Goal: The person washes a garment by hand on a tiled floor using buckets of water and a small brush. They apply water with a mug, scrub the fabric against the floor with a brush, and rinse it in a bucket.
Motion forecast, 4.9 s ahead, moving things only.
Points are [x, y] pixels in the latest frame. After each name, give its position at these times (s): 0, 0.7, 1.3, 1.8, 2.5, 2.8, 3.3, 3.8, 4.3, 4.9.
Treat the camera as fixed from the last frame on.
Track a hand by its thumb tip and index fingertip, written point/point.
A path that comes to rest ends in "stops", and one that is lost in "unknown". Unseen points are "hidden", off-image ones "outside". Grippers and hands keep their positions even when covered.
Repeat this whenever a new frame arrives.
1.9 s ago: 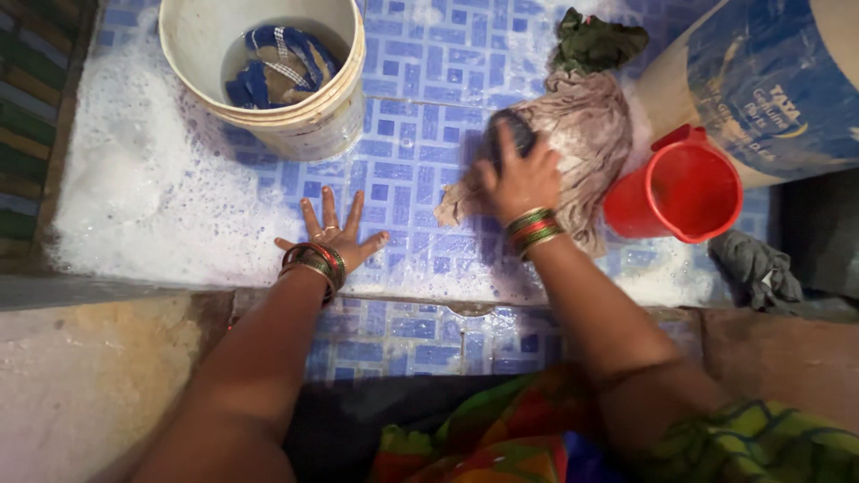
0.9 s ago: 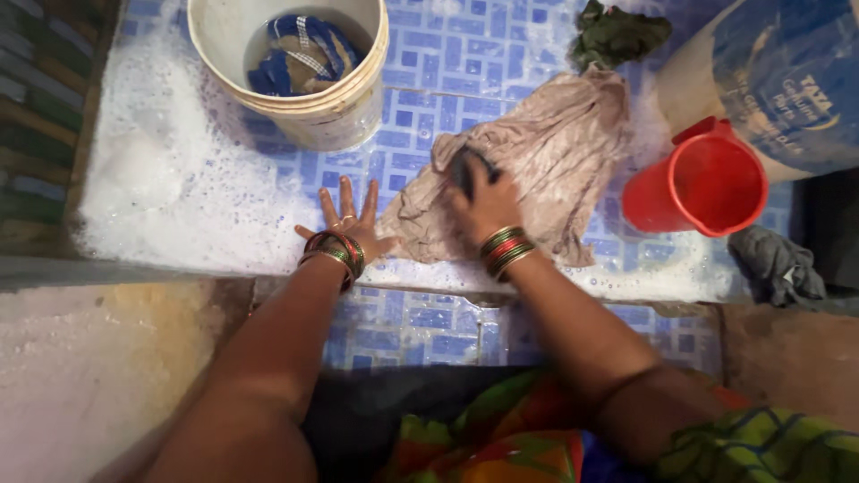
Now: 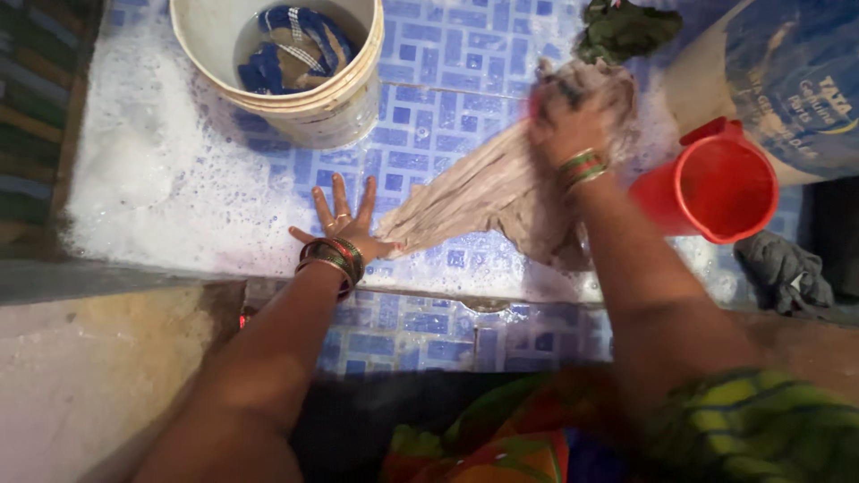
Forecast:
beige garment: [510, 181] [550, 160] [552, 153] [516, 163] [548, 147] [523, 166] [521, 171] [503, 179] [572, 136] [495, 164]
black and pink scrub brush: [557, 97] [445, 169] [450, 182] [533, 128] [477, 137] [602, 101] [590, 110] [527, 135] [499, 104] [567, 176]
left hand: [402, 251]/[370, 178] [404, 251]/[373, 177] [400, 245]/[379, 173] [397, 248]/[376, 174] [398, 245]/[377, 173] [399, 244]/[375, 173] [398, 245]/[378, 174] [396, 245]/[377, 173] [463, 218]/[496, 201] [435, 256]/[418, 160]
right hand: [512, 130]/[525, 93] [466, 173]/[471, 131] [465, 184]/[456, 152] [512, 159]/[515, 125] [483, 171]/[484, 133] [570, 122]/[599, 82] [555, 125]/[590, 89] [508, 155]/[523, 132] [477, 124]/[498, 88] [548, 199]/[569, 156]

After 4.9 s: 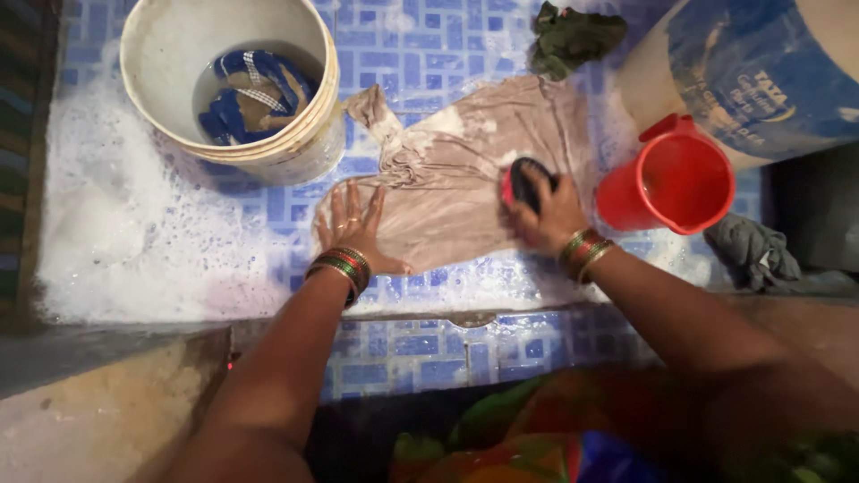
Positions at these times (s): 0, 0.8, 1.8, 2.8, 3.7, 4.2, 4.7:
beige garment: [456, 181] [453, 195] [449, 198] [451, 195] [470, 183] [491, 178] [445, 193]
black and pink scrub brush: [528, 184] [592, 104] [457, 135] [509, 120] [379, 216] [440, 163] [576, 104]
left hand: [409, 277]/[381, 185] [389, 297]/[336, 206] stops
right hand: [512, 208]/[527, 165] [561, 121]/[591, 85] [448, 161]/[452, 121] [488, 150]/[513, 111] [378, 260]/[370, 224] [427, 189]/[427, 156] [545, 126]/[569, 100]

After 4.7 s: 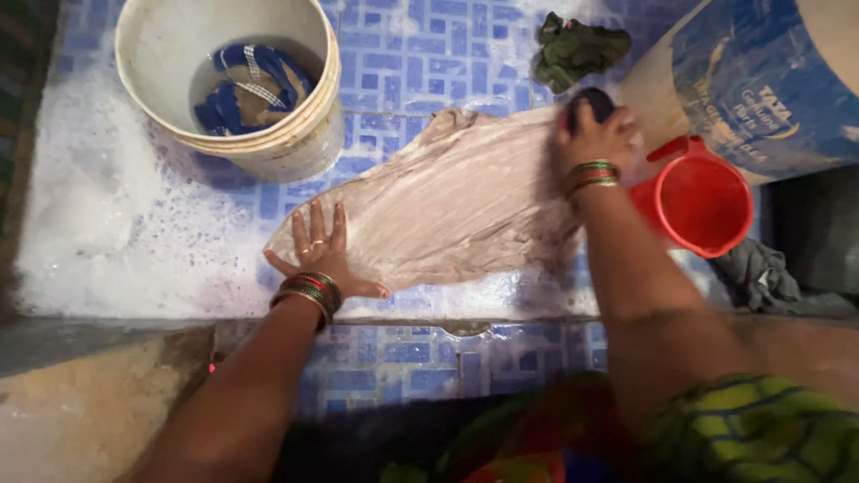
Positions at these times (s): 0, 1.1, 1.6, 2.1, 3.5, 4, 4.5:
beige garment: [450, 199] [451, 197] [478, 188] [477, 186] [469, 220] [470, 227] [477, 224]
black and pink scrub brush: [587, 111] [553, 115] [392, 177] [406, 185] [621, 149] stops
left hand: [388, 301]/[339, 205] [387, 297]/[339, 204] [386, 296]/[339, 203] [391, 296]/[342, 203] [389, 265]/[387, 219] [397, 278]/[385, 216] [397, 281]/[385, 214]
right hand: [554, 133]/[579, 107] [528, 136]/[548, 106] [388, 212]/[388, 184] [396, 208]/[401, 171] [538, 121]/[528, 106] [489, 158]/[491, 149] [501, 159]/[485, 151]

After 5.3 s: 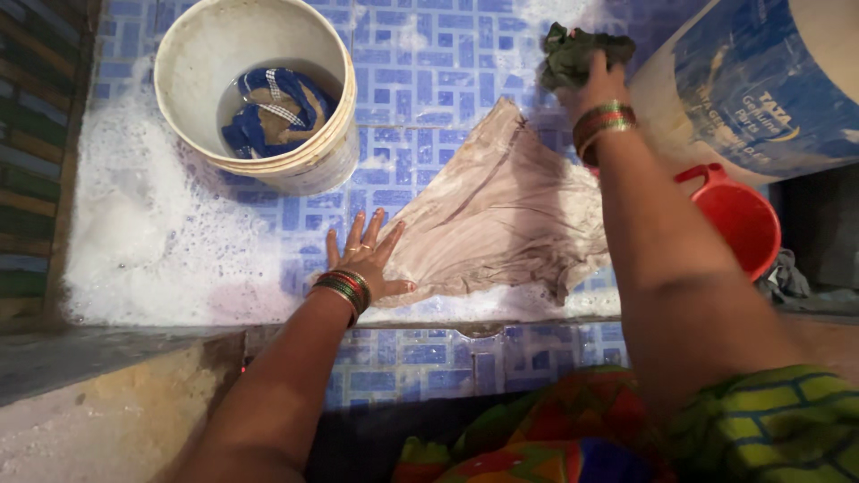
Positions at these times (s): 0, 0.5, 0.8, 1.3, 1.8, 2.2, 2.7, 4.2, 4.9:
beige garment: [490, 217] [500, 219] [515, 210] [520, 201] [488, 219] [495, 214] [497, 217] [522, 200] [524, 204]
black and pink scrub brush: [625, 159] [621, 159] [412, 207] [442, 175] [474, 135] [590, 89] [548, 107] [415, 222] [441, 182]
left hand: [415, 290]/[403, 223] [401, 314]/[409, 232] [409, 307]/[405, 238] [410, 303]/[410, 233] [412, 300]/[408, 231] [413, 302]/[408, 230] [411, 309]/[397, 227] [411, 305]/[382, 221] [413, 306]/[385, 214]
right hand: [556, 93]/[590, 55] [595, 169]/[620, 129] [424, 221]/[398, 187] [442, 205]/[415, 177] [458, 161]/[459, 122] [546, 101]/[562, 71] [520, 127]/[533, 89] [406, 264]/[386, 228] [439, 206]/[436, 165]

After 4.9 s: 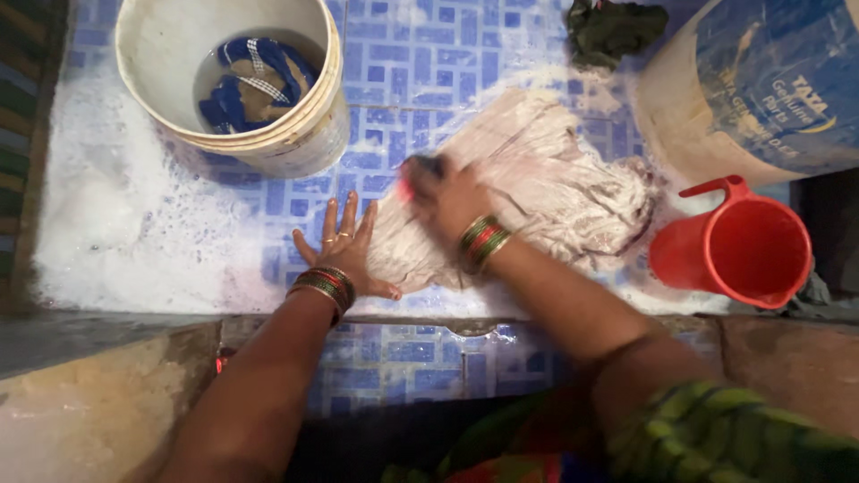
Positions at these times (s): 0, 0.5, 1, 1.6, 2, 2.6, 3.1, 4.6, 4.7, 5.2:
beige garment: [517, 199] [514, 200] [516, 195] [521, 193] [495, 199] [496, 197] [496, 198] [526, 187] stops
black and pink scrub brush: [423, 176] [386, 226] [422, 167] [434, 163] [590, 77] [593, 88] [597, 87] [387, 198] [412, 167] [385, 217]
right hand: [428, 200]/[426, 156] [401, 237]/[389, 194] [430, 197]/[435, 164] [440, 194]/[436, 160] [543, 97]/[569, 58] [545, 109]/[570, 70] [550, 106]/[588, 69] [404, 205]/[390, 170] [427, 181]/[417, 146] [389, 229]/[381, 188]

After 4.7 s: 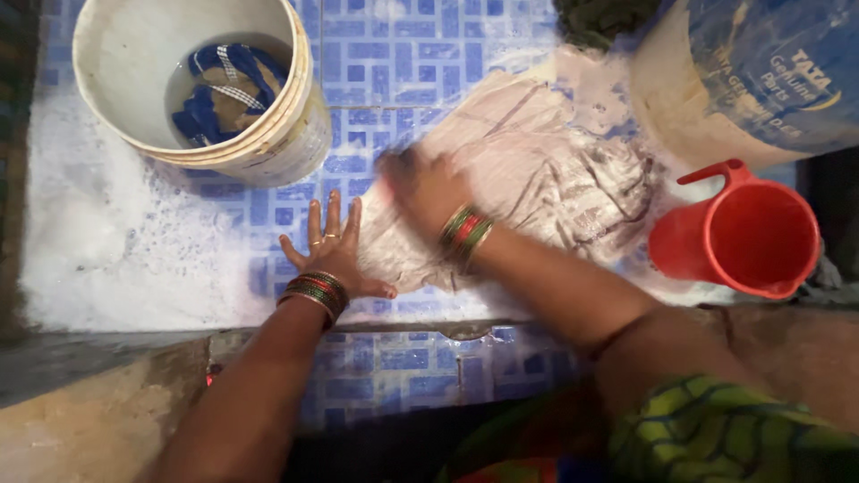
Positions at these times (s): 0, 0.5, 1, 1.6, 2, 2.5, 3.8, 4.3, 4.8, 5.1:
beige garment: [510, 185] [509, 188] [508, 185] [516, 189] [480, 201] [471, 201] [456, 183] [434, 193] [444, 164] [446, 154]
black and pink scrub brush: [397, 169] [372, 221] [430, 146] [443, 143] [566, 102] [520, 131] [537, 174] [468, 211] [505, 112] [512, 119]
left hand: [394, 301]/[356, 202] [390, 301]/[355, 203] [390, 303]/[356, 202] [390, 304]/[360, 203] [389, 310]/[360, 204] [377, 306]/[355, 204] [417, 279]/[396, 214] [395, 267]/[395, 224] [376, 244]/[400, 242] [464, 238]/[495, 213]
right hand: [414, 183]/[402, 149] [376, 233]/[367, 192] [428, 183]/[433, 138] [430, 174]/[434, 142] [531, 131]/[552, 95] [492, 157]/[503, 115] [516, 205]/[529, 155] [459, 242]/[457, 187] [488, 142]/[497, 91] [492, 152]/[502, 99]

